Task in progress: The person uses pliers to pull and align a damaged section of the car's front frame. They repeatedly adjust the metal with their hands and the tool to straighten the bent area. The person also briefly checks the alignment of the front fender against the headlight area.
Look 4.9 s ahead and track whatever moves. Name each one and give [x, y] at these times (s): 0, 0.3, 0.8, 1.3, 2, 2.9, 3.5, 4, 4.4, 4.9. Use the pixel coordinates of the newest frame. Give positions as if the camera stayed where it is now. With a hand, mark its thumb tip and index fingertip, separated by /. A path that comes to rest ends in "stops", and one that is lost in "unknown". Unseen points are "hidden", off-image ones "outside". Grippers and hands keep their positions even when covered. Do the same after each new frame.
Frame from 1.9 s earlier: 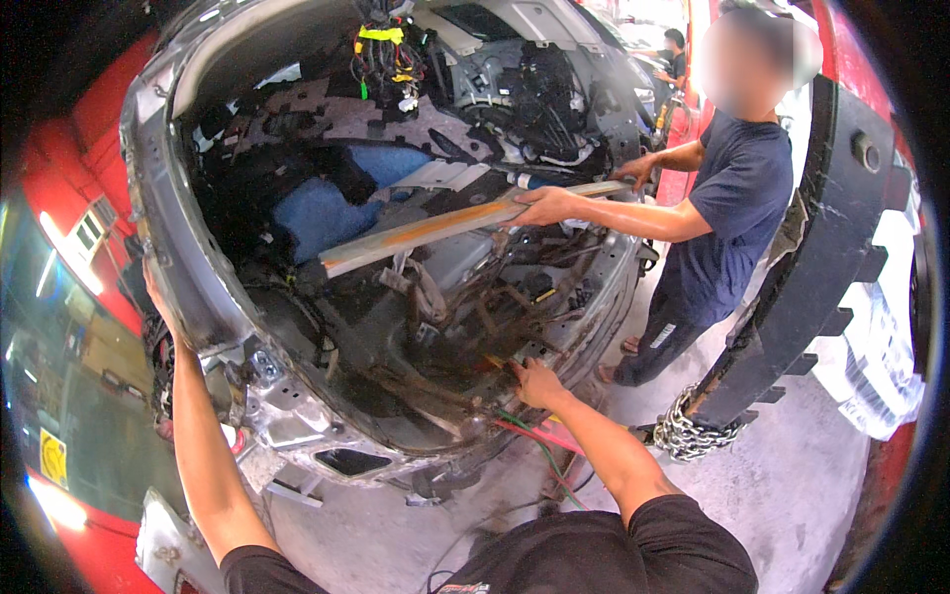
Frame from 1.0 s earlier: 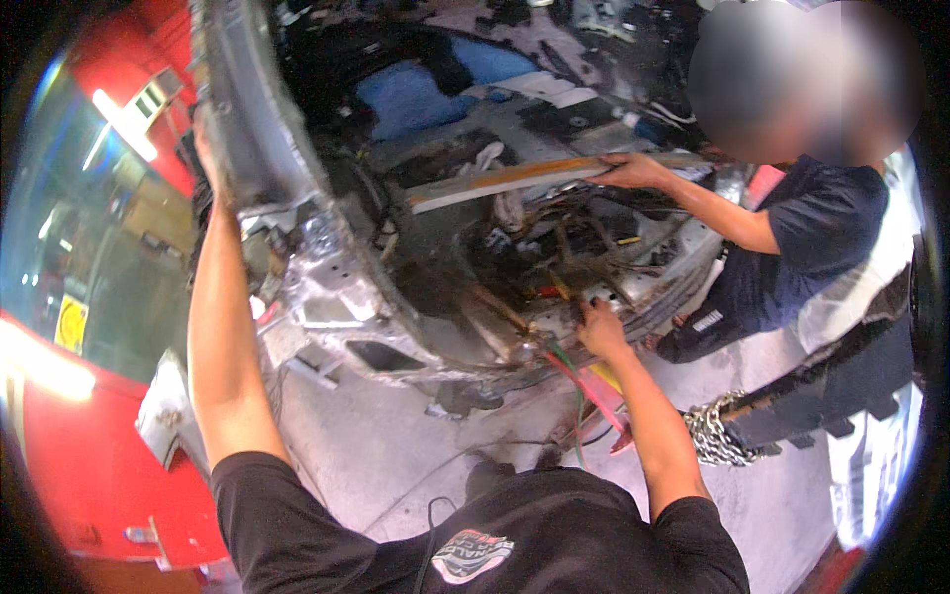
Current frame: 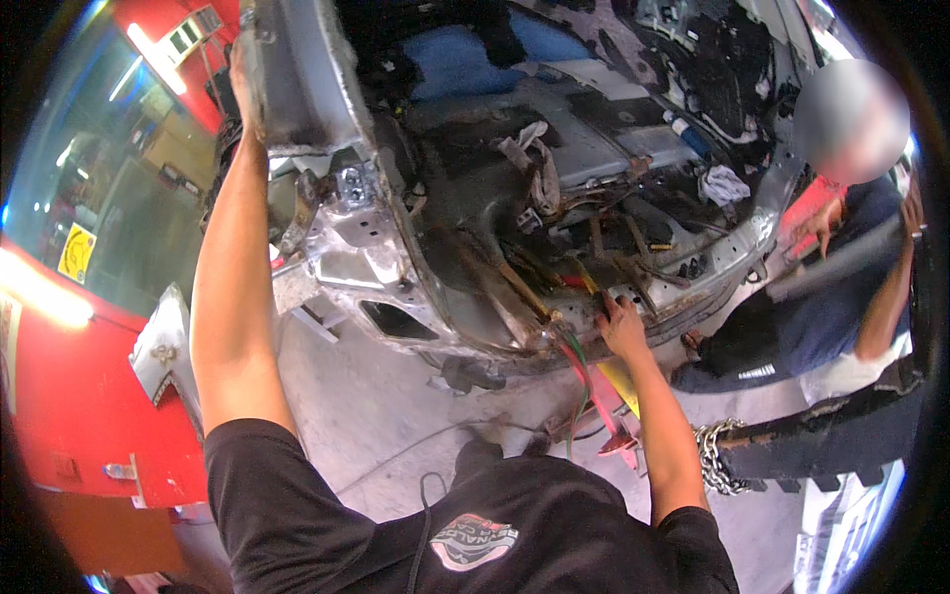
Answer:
left hand: [259, 47]/[254, 31] [261, 45]/[258, 32] [259, 43]/[255, 23] [234, 203]/[222, 194] [311, 219]/[296, 208] [307, 218]/[286, 192] [326, 216]/[281, 201] [329, 217]/[288, 193] [317, 218]/[296, 196] [318, 260]/[331, 249]
right hand: [601, 316]/[606, 291] [600, 313]/[606, 288] [602, 308]/[607, 282] [600, 307]/[609, 280] [627, 325]/[645, 302] [552, 435]/[559, 430] [505, 419]/[508, 412] [426, 373]/[429, 360] [372, 297]/[350, 263] [369, 283]/[353, 254]

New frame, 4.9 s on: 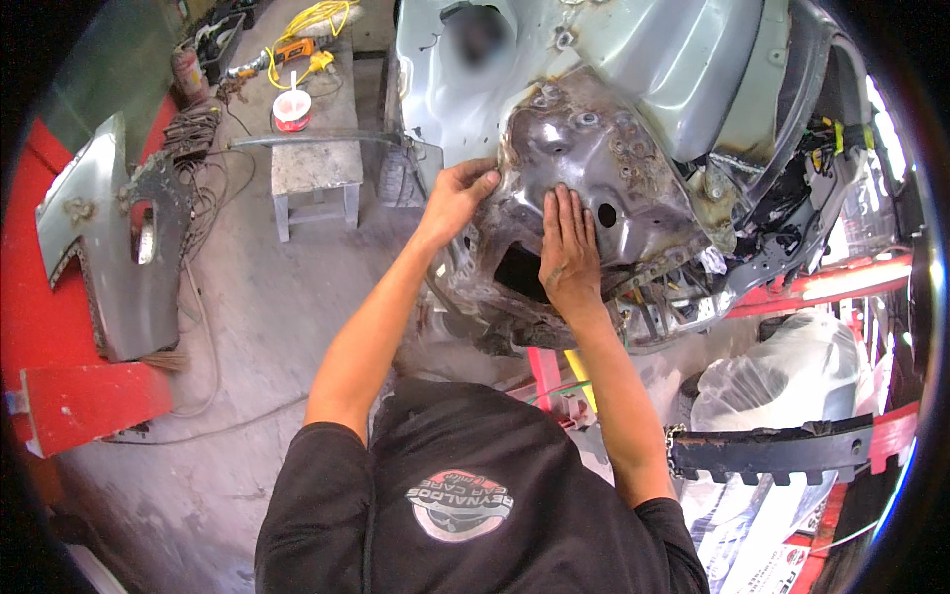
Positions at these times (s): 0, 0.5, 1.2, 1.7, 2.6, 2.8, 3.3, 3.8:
left hand: [498, 174]/[498, 166] [505, 189]/[504, 187] [492, 172]/[501, 168] [513, 171]/[508, 164] [490, 139]/[489, 145] [506, 142]/[488, 146] [490, 176]/[477, 183] [490, 139]/[506, 143]

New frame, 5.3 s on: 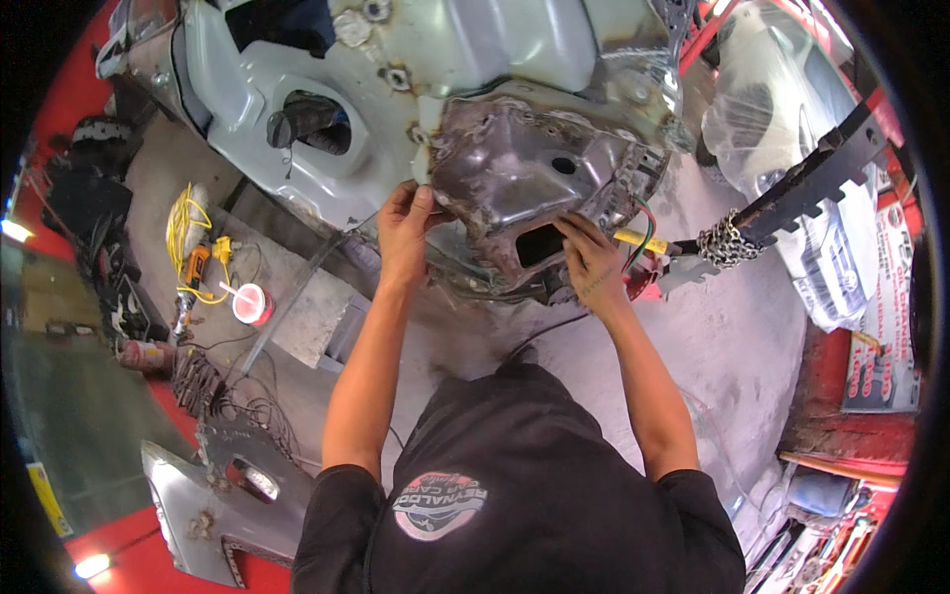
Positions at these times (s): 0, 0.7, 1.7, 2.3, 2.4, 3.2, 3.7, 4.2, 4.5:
yellow-handled hammer with flat dark chisel: hidden [607, 155] [548, 150] [587, 173] [590, 175] [668, 231] [586, 345] [377, 341] [325, 325]
left hand: [425, 187]/[436, 186] [377, 206]/[380, 195] [374, 251]/[356, 238] [405, 211]/[414, 213] [408, 210]/[417, 211] [440, 187]/[450, 188] [447, 263]/[454, 265] [389, 332]/[384, 334] [332, 332]/[320, 325]
right hand: [572, 244]/[562, 221] [623, 170]/[621, 157] [543, 155]/[541, 149] [569, 155]/[567, 148] [572, 154]/[571, 147] [662, 221]/[657, 225] [583, 349]/[584, 349] [394, 361]/[391, 354] [362, 372]/[361, 352]

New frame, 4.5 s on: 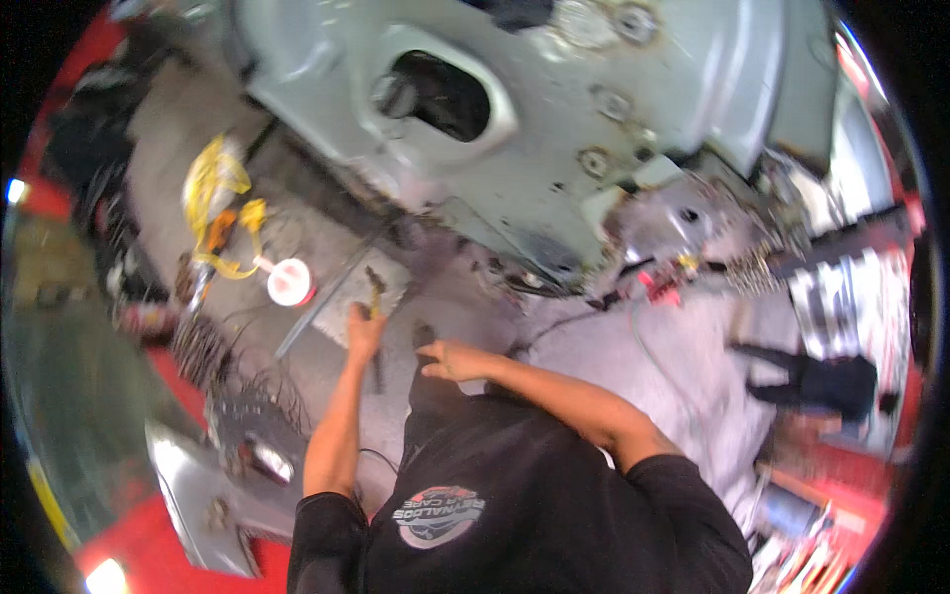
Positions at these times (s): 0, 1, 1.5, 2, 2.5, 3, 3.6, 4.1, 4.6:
yellow-handled hammer with flat dark chisel: [376, 312] [352, 308] hidden hidden hidden hidden hidden [351, 316] [351, 316]
locking pliers with yellowish handles: hidden hidden [641, 180] [641, 180] [627, 174] [675, 167] [687, 328] [591, 325] [520, 302]
left hand: [382, 319]/[367, 310] [342, 304]/[329, 278] [698, 38]/outside [421, 117]/[349, 80] [380, 235]/[320, 208] [450, 156]/[414, 120] [635, 293]/[649, 267] [516, 351]/[521, 356] [448, 344]/[448, 342]
right hand: [427, 371]/[422, 347] [624, 346]/[625, 338] [706, 209]/[707, 201] [668, 174]/[663, 169] [619, 181]/[617, 172] [662, 188]/[665, 178] [653, 328]/[649, 318] [550, 354]/[547, 324] [489, 338]/[484, 304]

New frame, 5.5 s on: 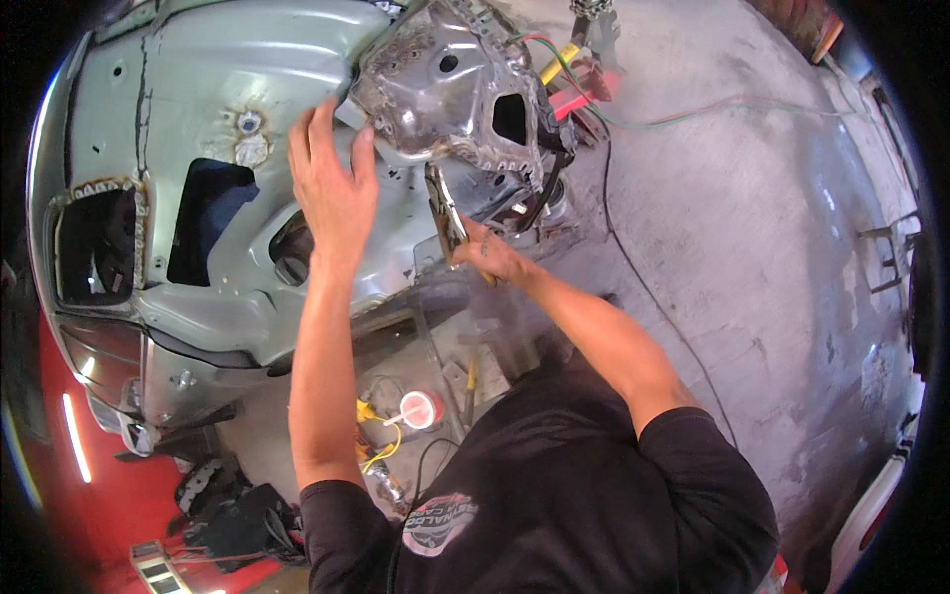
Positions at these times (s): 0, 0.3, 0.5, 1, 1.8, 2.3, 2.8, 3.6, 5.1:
locking pliers with yellowish handles: [448, 217] [447, 205] [450, 199] [450, 194] [440, 193] [440, 194] [443, 194] [426, 202] [420, 198]
left hand: [368, 130]/[336, 99] [383, 75]/[371, 46] [376, 61]/[368, 44] [374, 61]/[369, 47] [377, 58]/[371, 46] [377, 59]/[376, 48] [377, 60]/[375, 51] stops
right hand: [455, 259]/[444, 213] [455, 248]/[448, 197] [455, 243]/[448, 189] [451, 232]/[441, 181] [436, 226]/[439, 201] [432, 228]/[441, 213] [439, 234]/[445, 214] [425, 244]/[427, 199] [421, 241]/[430, 223]

